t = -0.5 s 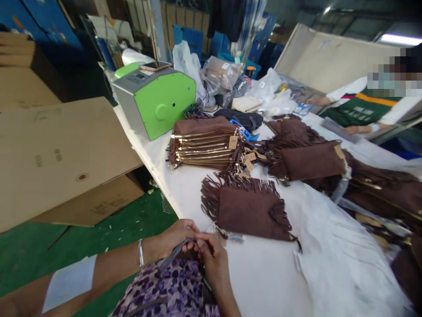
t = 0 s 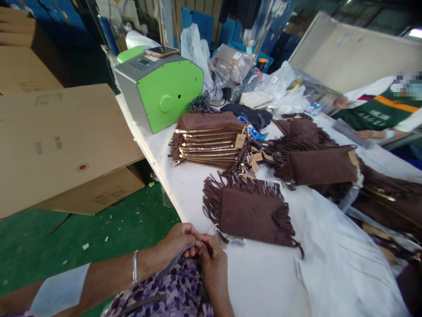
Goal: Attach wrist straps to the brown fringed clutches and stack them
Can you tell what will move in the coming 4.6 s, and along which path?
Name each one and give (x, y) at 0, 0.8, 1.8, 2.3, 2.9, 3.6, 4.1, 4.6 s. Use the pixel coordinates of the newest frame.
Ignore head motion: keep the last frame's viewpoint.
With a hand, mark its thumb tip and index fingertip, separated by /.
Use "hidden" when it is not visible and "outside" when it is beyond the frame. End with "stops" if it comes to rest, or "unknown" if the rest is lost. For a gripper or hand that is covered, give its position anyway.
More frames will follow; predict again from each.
plastic-wrapped wrist strap: (179, 256) (191, 248) (197, 249) (187, 261) (188, 272) (193, 264) (191, 267) (182, 264)
left hand: (196, 242)/(199, 240) (200, 237)/(199, 242) (204, 239)/(204, 241) (202, 245)/(202, 242) (206, 247)/(205, 247) (206, 248)/(200, 257) (207, 247)/(198, 262) (200, 239)/(199, 256)
right hand: (202, 244)/(196, 238) (202, 243)/(205, 235) (205, 244)/(201, 252) (205, 247)/(202, 256) (208, 251)/(203, 257) (204, 253)/(199, 259) (205, 248)/(199, 258) (240, 265)/(234, 256)

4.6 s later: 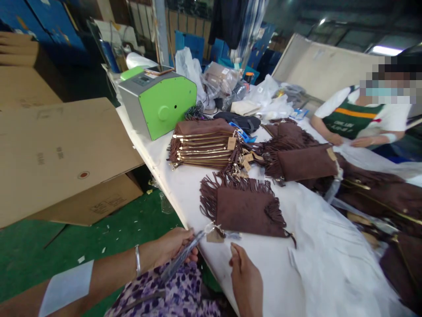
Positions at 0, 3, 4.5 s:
brown fringed clutch: (246, 210) (302, 175) (293, 164)
plastic-wrapped wrist strap: (183, 255) hidden (285, 179)
stack of brown fringed clutches: (305, 163) (305, 163) (290, 175)
right hand: (236, 253)/(231, 247) (354, 159)/(353, 156) (320, 169)/(333, 172)

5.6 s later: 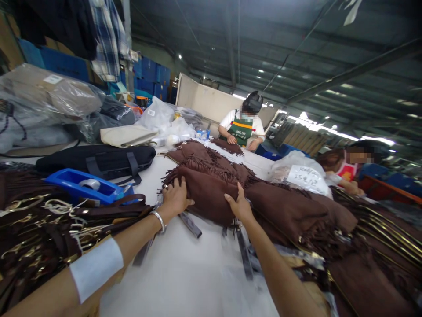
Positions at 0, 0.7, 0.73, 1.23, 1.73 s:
stack of brown fringed clutches: (208, 208) (202, 207) (202, 208) (199, 211) (199, 211)
left hand: (192, 200)/(183, 177) (182, 209)/(179, 195) (181, 213)/(179, 199) outside unknown
right hand: (227, 195)/(239, 184) (249, 226)/(248, 212) (254, 239)/(251, 224) unknown

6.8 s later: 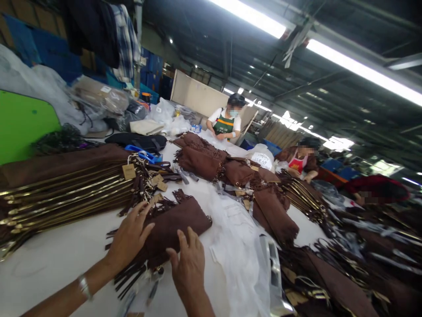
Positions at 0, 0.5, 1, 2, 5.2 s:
brown fringed clutch: (173, 227) (170, 224) (174, 217) (174, 220) (187, 200)
plastic-wrapped wrist strap: (129, 302) (139, 270) (111, 277) (120, 266) hidden
left hand: (152, 224)/(152, 206) (132, 282)/(147, 265) (103, 290)/(117, 278) (108, 275)/(113, 273) (176, 200)/(179, 200)
right hand: (173, 249)/(179, 234) (170, 241)/(175, 224) (170, 237)/(176, 222) outside/(115, 303) unknown

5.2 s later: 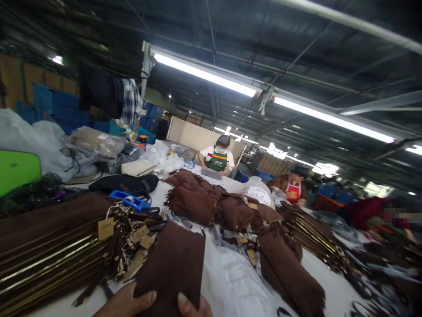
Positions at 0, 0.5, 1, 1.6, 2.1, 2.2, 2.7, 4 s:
brown fringed clutch: (173, 269) (201, 189) (197, 191) (194, 192) (198, 196) (198, 197) (201, 197) (203, 203)
plastic-wrapped wrist strap: hidden (186, 215) (184, 215) (181, 220) (181, 229) (181, 231) (181, 229) (172, 266)

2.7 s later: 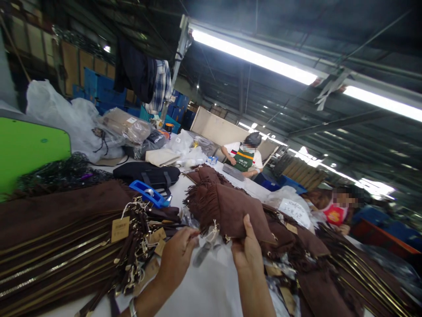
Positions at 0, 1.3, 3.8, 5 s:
brown fringed clutch: (236, 214) (239, 224) (230, 233) (230, 233)
plastic-wrapped wrist strap: (204, 248) (193, 312) (206, 253) (206, 253)
left hand: (200, 240)/(203, 236) (225, 263)/(220, 267) unknown
right hand: (246, 216)/(247, 214) (249, 228)/(248, 225) unknown

